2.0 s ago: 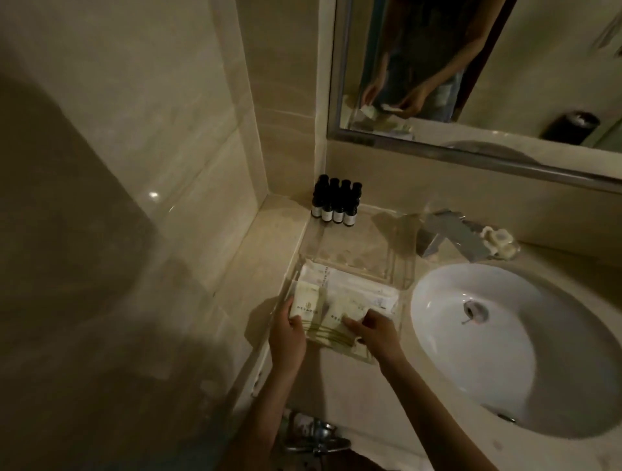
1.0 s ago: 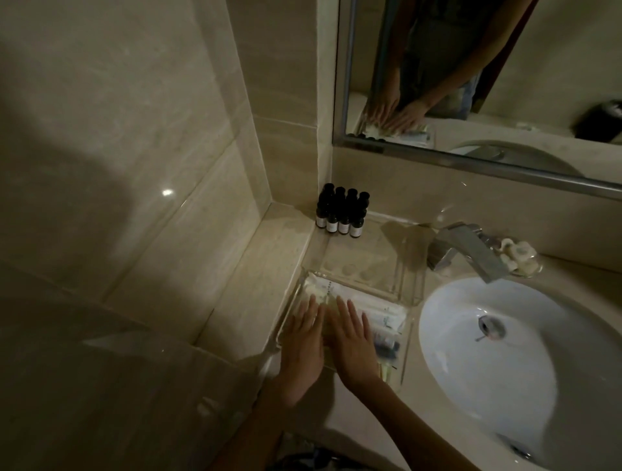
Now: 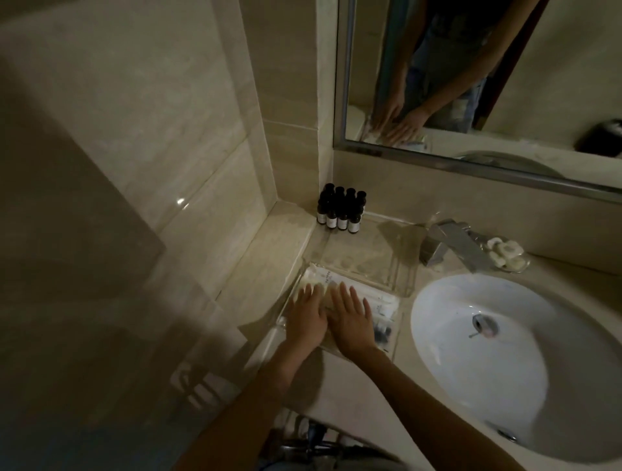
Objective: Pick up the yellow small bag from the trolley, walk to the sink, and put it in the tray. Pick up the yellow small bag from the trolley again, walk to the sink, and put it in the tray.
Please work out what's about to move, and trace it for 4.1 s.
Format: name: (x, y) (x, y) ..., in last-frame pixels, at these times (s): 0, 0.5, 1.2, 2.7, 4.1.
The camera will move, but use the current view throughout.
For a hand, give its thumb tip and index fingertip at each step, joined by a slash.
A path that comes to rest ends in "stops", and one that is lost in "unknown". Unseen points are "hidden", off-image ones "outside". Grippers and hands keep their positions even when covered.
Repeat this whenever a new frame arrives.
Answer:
small pale yellow sachet: (330, 304) (337, 318) hidden hidden hidden
left hand: (321, 303)/(318, 280) (301, 366)/(298, 356) outside unknown
right hand: (326, 311)/(336, 284) (337, 355)/(332, 350) outside unknown

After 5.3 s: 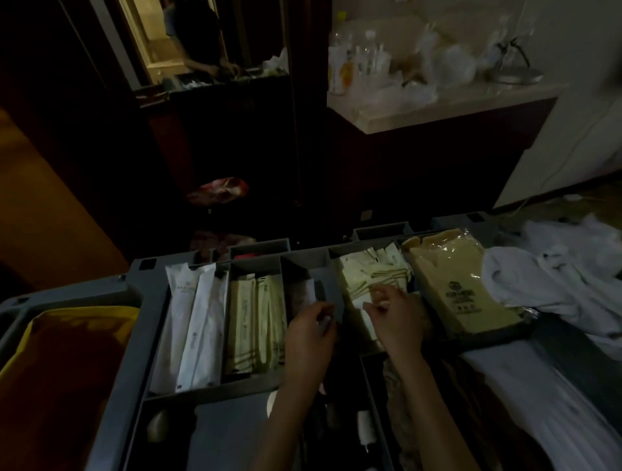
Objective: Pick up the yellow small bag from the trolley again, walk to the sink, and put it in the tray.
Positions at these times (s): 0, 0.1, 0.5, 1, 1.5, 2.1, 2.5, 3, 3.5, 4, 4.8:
small pale yellow sachet: (364, 296) (364, 296) (366, 298) (358, 290) (350, 317) (329, 299) (329, 298) (324, 305) (392, 403) outside hidden
small pale yellow sachet: hidden hidden hidden hidden hidden (381, 301) (375, 297) (381, 308) (468, 448) outside hidden
left hand: (330, 318)/(334, 306) (330, 314)/(333, 301) (339, 318)/(330, 292) (347, 312)/(323, 273) (346, 313)/(344, 300) (328, 305)/(320, 289) (330, 308)/(318, 287) (326, 317)/(320, 303) (395, 413)/(395, 383) outside unknown
right hand: (363, 302)/(372, 289) (359, 304)/(369, 288) (362, 301)/(369, 286) (358, 295)/(371, 273) (349, 300)/(362, 271) (376, 303)/(401, 277) (371, 298)/(384, 286) (380, 316)/(396, 277) (468, 437)/(570, 371) unknown

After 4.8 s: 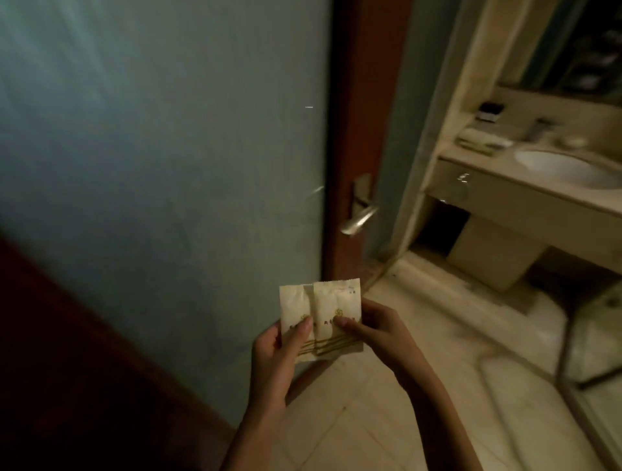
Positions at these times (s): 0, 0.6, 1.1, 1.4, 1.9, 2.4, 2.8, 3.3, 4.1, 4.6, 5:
small pale yellow sachet: (297, 320) (491, 281) (510, 193) (506, 180) (506, 154) (514, 130) (503, 130) (489, 141) (490, 136) stops
small pale yellow sachet: (337, 317) (541, 306) (552, 196) (543, 181) (538, 152) (549, 125) (530, 125) (504, 142) (500, 147) stops
left hand: (310, 324)/(311, 317) (502, 283)/(499, 285) (519, 193)/(514, 195) (514, 177)/(510, 179) (513, 151)/(510, 154) (520, 127)/(516, 129) (506, 129)/(506, 131) (486, 138)/(486, 134) (503, 135)/(490, 136) (494, 133)/(485, 127) (485, 137)/(477, 132)
right hand: (339, 317)/(333, 306) (537, 301)/(533, 295) (549, 193)/(547, 192) (541, 180)/(538, 179) (537, 151)/(533, 153) (550, 122)/(544, 126) (530, 124)/(527, 126) (507, 142)/(506, 143) (500, 147)/(503, 148) (500, 140)/(509, 134) (496, 140)/(499, 142)

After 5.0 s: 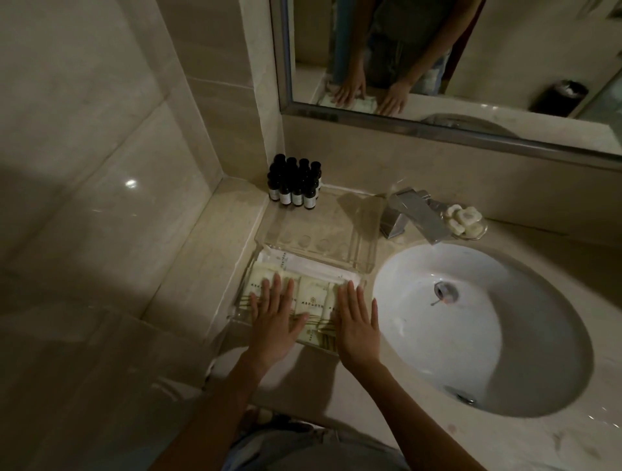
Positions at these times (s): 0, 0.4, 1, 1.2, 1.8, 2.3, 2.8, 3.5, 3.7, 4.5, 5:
small pale yellow sachet: (344, 306) (344, 304) (341, 311) (349, 315) (341, 307) (340, 300) (341, 295) (347, 289) (348, 289) (346, 280) (348, 278)
clear plastic toiletry tray: (298, 300) (298, 300) (298, 300) (298, 300) (298, 300) (298, 300) (300, 291) (308, 286) (309, 285) (311, 277) (313, 274)
left hand: (308, 312)/(289, 276) (308, 316)/(292, 279) (292, 345)/(292, 293) (293, 346)/(290, 290) (290, 350)/(285, 288) (297, 336)/(284, 284) (303, 327)/(292, 278) (307, 322)/(306, 277) (308, 321)/(308, 276) (305, 316)/(290, 255) (308, 313)/(297, 256)
right hand: (335, 310)/(344, 288) (333, 311)/(350, 283) (352, 326)/(349, 329) (354, 328)/(352, 335) (347, 311)/(346, 311) (353, 302)/(353, 302) (341, 291)/(341, 298) (348, 288)/(349, 288) (350, 282)/(351, 288) (348, 275)/(352, 278) (351, 270)/(365, 275)

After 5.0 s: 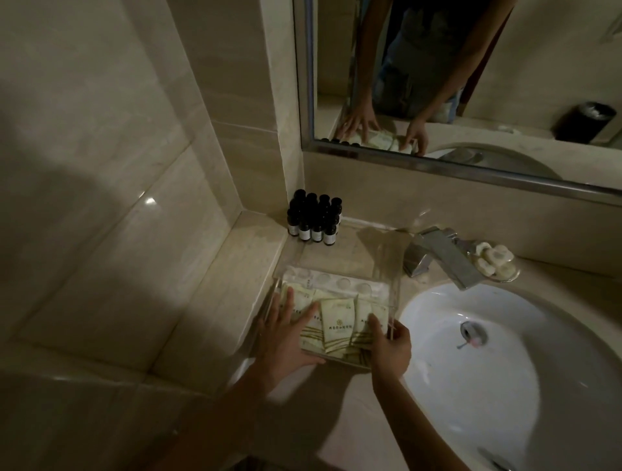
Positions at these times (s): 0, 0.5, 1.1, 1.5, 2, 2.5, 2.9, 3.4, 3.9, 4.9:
small pale yellow sachet: (296, 302) (296, 302) (296, 302) (296, 302) (294, 294) (287, 300) (287, 300) (287, 300) (289, 295) (303, 241)
small pale yellow sachet: (338, 325) (338, 325) (338, 325) (344, 306) stops
small pale yellow sachet: (370, 322) (370, 318) (374, 306) stops
clear plastic toiletry tray: (332, 317) (335, 308) (334, 299) (334, 301) (335, 299) (332, 302) (331, 301) (332, 300) (334, 290) (336, 277)
left hand: (328, 360)/(317, 297) (319, 346)/(310, 295) (317, 343)/(317, 300) (311, 320)/(315, 296) (311, 314)/(310, 294) (333, 343)/(340, 309) (318, 331)/(308, 299) (325, 343)/(301, 287) (301, 317)/(294, 283) (300, 293)/(300, 285)
right hand: (373, 315)/(388, 319) (375, 310)/(387, 312) (324, 342)/(329, 308) (329, 331)/(330, 305) (354, 333)/(358, 307) (377, 332)/(370, 318) (333, 339)/(332, 311) (334, 343)/(333, 309) (339, 337)/(335, 298) (343, 309)/(347, 276)

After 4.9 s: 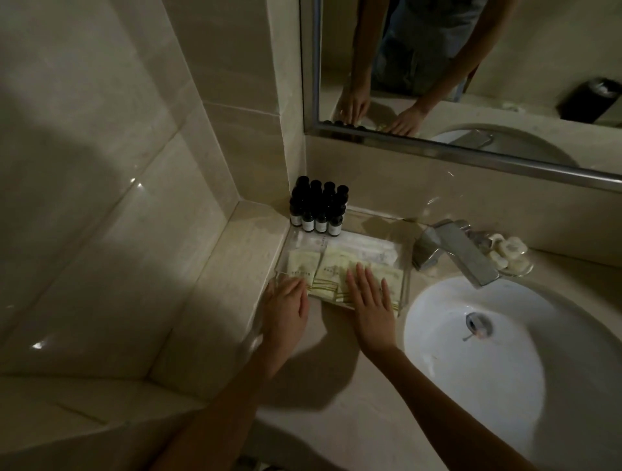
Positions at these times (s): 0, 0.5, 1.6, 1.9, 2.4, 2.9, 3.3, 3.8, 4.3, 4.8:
clear plastic toiletry tray: (342, 272) (344, 266) (349, 247) stops
left hand: (305, 290)/(304, 280) (300, 304)/(305, 286) (325, 303)/(316, 291) (322, 316)/(320, 289) (307, 272)/(314, 267) (316, 264)/(320, 261) (302, 258)/(312, 255) (315, 289)/(319, 285) (302, 413)/(309, 389) outside
right hand: (349, 305)/(353, 271) (352, 301)/(355, 264) (356, 285)/(359, 253) (353, 299)/(356, 281) (373, 288)/(367, 280) (379, 281)/(370, 270) (375, 274)/(371, 271) (382, 303)/(372, 295) (392, 376)/(379, 354) outside

